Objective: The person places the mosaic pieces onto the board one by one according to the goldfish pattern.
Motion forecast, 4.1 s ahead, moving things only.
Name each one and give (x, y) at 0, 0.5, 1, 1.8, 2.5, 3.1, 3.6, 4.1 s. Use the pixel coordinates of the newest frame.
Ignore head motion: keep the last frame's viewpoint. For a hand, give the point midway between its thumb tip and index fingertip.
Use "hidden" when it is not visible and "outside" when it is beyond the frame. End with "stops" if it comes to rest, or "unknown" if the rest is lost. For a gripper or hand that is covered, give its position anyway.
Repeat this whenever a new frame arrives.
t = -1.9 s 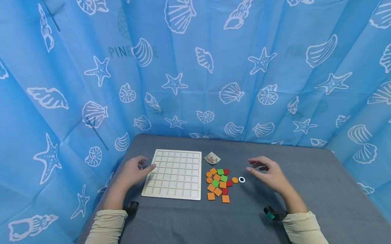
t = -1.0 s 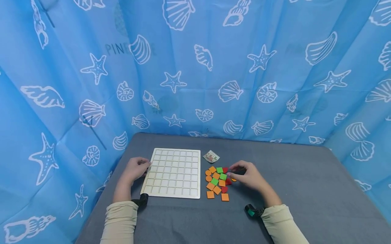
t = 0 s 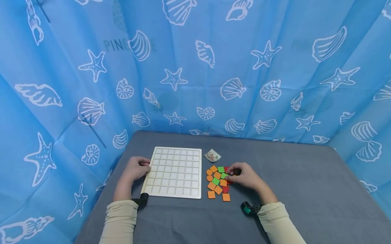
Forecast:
green square tile: (224, 176) (225, 175) (225, 175) (225, 173) (200, 163) (195, 164) stops
right hand: (230, 176) (231, 176) (231, 176) (230, 174) (204, 165) (199, 165) (200, 164) (218, 165)

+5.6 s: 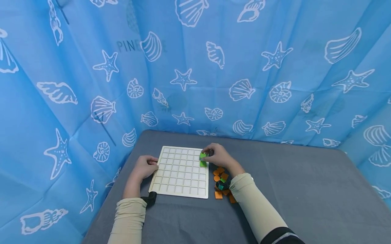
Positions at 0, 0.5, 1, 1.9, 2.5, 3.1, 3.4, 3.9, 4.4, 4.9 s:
green square tile: hidden hidden hidden (223, 181) (224, 181) (224, 178) (223, 177) (223, 180) (222, 177) (207, 167)
right hand: (206, 157) (199, 157) (200, 157) (226, 181) (227, 181) (228, 178) (226, 179) (227, 182) (224, 178) (209, 169)

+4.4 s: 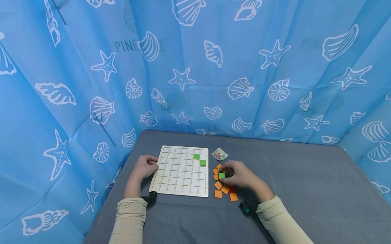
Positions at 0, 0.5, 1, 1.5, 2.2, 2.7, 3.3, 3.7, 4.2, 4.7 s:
green square tile: (222, 176) (207, 166) (196, 162) stops
right hand: (224, 177) (209, 167) (197, 163) (198, 163) (214, 153) (233, 162) (232, 170) (231, 170) (231, 172) (229, 170)

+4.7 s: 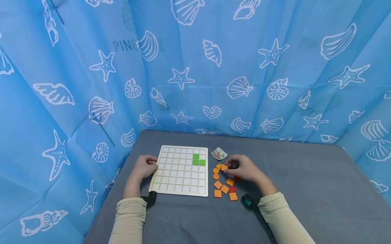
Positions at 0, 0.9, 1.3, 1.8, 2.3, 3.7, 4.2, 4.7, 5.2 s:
orange square tile: (224, 167) (190, 167) stops
right hand: (229, 169) (194, 169) (191, 169) (192, 169) (193, 168) (227, 176) (230, 180) stops

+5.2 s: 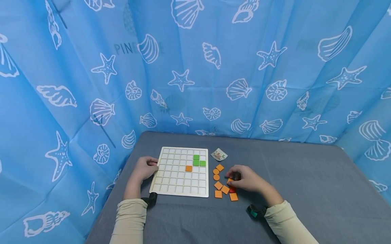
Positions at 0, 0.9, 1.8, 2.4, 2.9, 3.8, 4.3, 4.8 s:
orange square tile: (230, 181) (229, 180) (190, 174) stops
right hand: (231, 181) (229, 181) (191, 175) (188, 176) (191, 176) (216, 168) (224, 184) (228, 190)

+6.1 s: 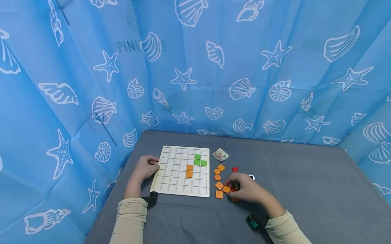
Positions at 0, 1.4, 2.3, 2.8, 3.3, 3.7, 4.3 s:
orange square tile: (227, 189) (190, 180) stops
right hand: (229, 191) (193, 182) (192, 184) (191, 183) (192, 182) (192, 182) (224, 167)

